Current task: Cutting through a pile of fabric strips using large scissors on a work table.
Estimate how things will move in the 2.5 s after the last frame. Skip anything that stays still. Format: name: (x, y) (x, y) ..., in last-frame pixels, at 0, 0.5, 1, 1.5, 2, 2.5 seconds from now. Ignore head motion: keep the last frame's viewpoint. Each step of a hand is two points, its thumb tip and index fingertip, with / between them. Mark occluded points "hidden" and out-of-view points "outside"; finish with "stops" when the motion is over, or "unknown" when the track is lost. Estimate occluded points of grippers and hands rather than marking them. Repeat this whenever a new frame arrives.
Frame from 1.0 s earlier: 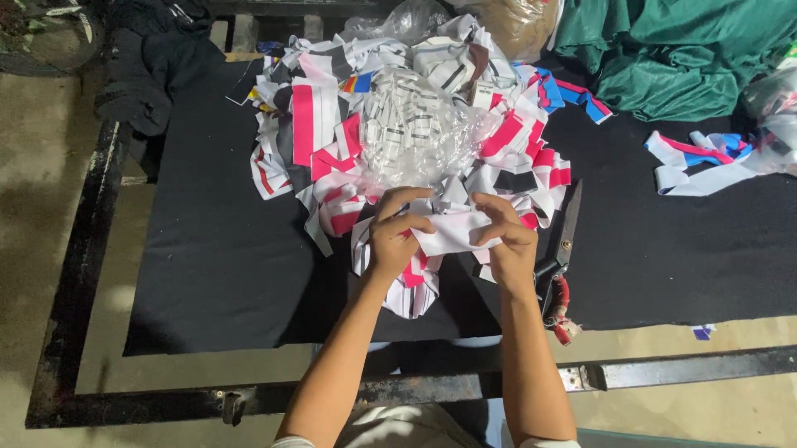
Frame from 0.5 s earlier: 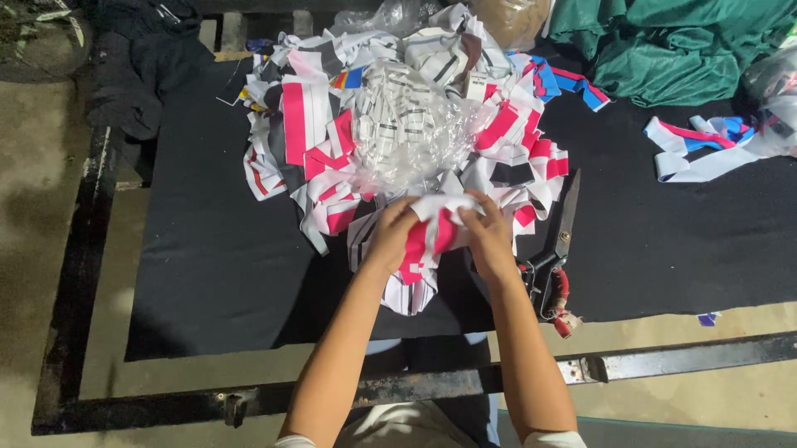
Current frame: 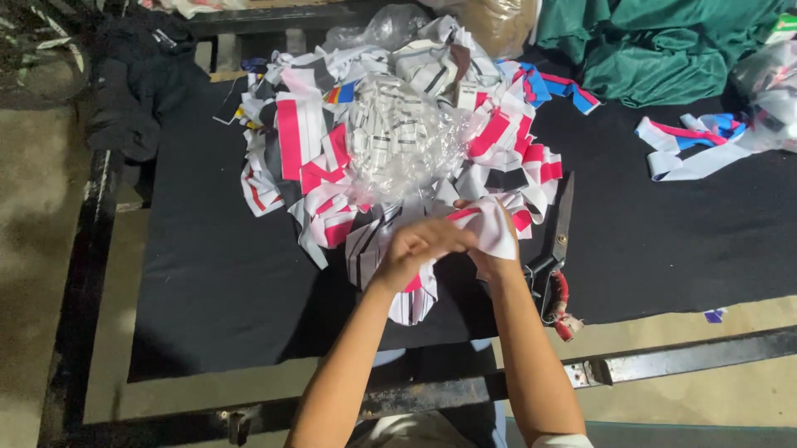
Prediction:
white and pink fabric strip: (479, 228) (440, 230) (452, 217) (434, 235) (429, 231) (432, 213)
left hand: (449, 243)/(453, 231) (437, 232)/(428, 230) (453, 256)/(435, 253) (425, 222)/(419, 233) (410, 211)/(386, 224) (409, 212)/(399, 208)
right hand: (466, 225)/(468, 211) (450, 223)/(438, 213) (464, 211)/(467, 204) (453, 235)/(449, 225) (458, 219)/(455, 223) (464, 214)/(463, 215)

